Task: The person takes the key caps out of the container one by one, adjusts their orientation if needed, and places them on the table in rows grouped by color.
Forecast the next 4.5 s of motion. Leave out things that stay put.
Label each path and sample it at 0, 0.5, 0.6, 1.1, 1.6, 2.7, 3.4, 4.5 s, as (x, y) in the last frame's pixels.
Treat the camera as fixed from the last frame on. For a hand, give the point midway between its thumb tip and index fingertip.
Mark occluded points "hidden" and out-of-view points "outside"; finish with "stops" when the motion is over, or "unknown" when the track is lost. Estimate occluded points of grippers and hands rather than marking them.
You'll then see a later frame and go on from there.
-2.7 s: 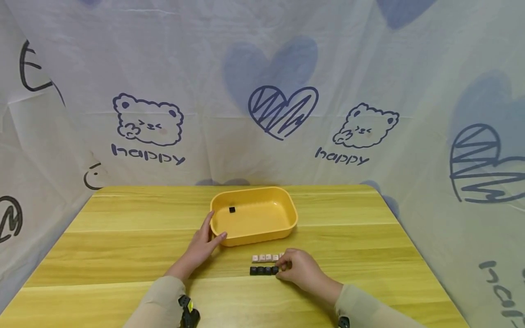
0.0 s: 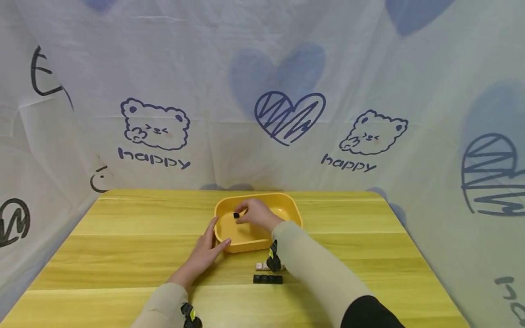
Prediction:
black key cap: (236, 215) (236, 215) (237, 215) (243, 218) (249, 224) (269, 219) (283, 238) (291, 276)
right hand: (235, 214) (232, 218) (232, 219) (237, 222) (245, 226) (264, 220) (278, 235) (286, 272)

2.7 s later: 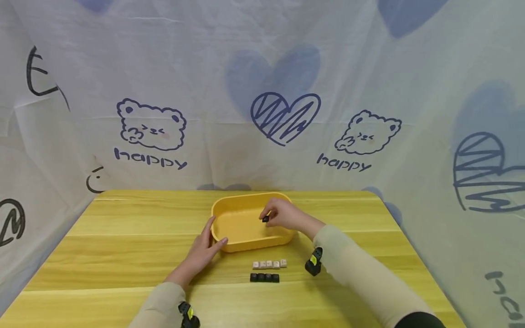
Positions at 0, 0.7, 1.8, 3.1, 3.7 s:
black key cap: (266, 219) (280, 237) (287, 274) (283, 277) (282, 278)
right hand: (261, 219) (274, 234) (283, 270) (277, 272) (281, 259)

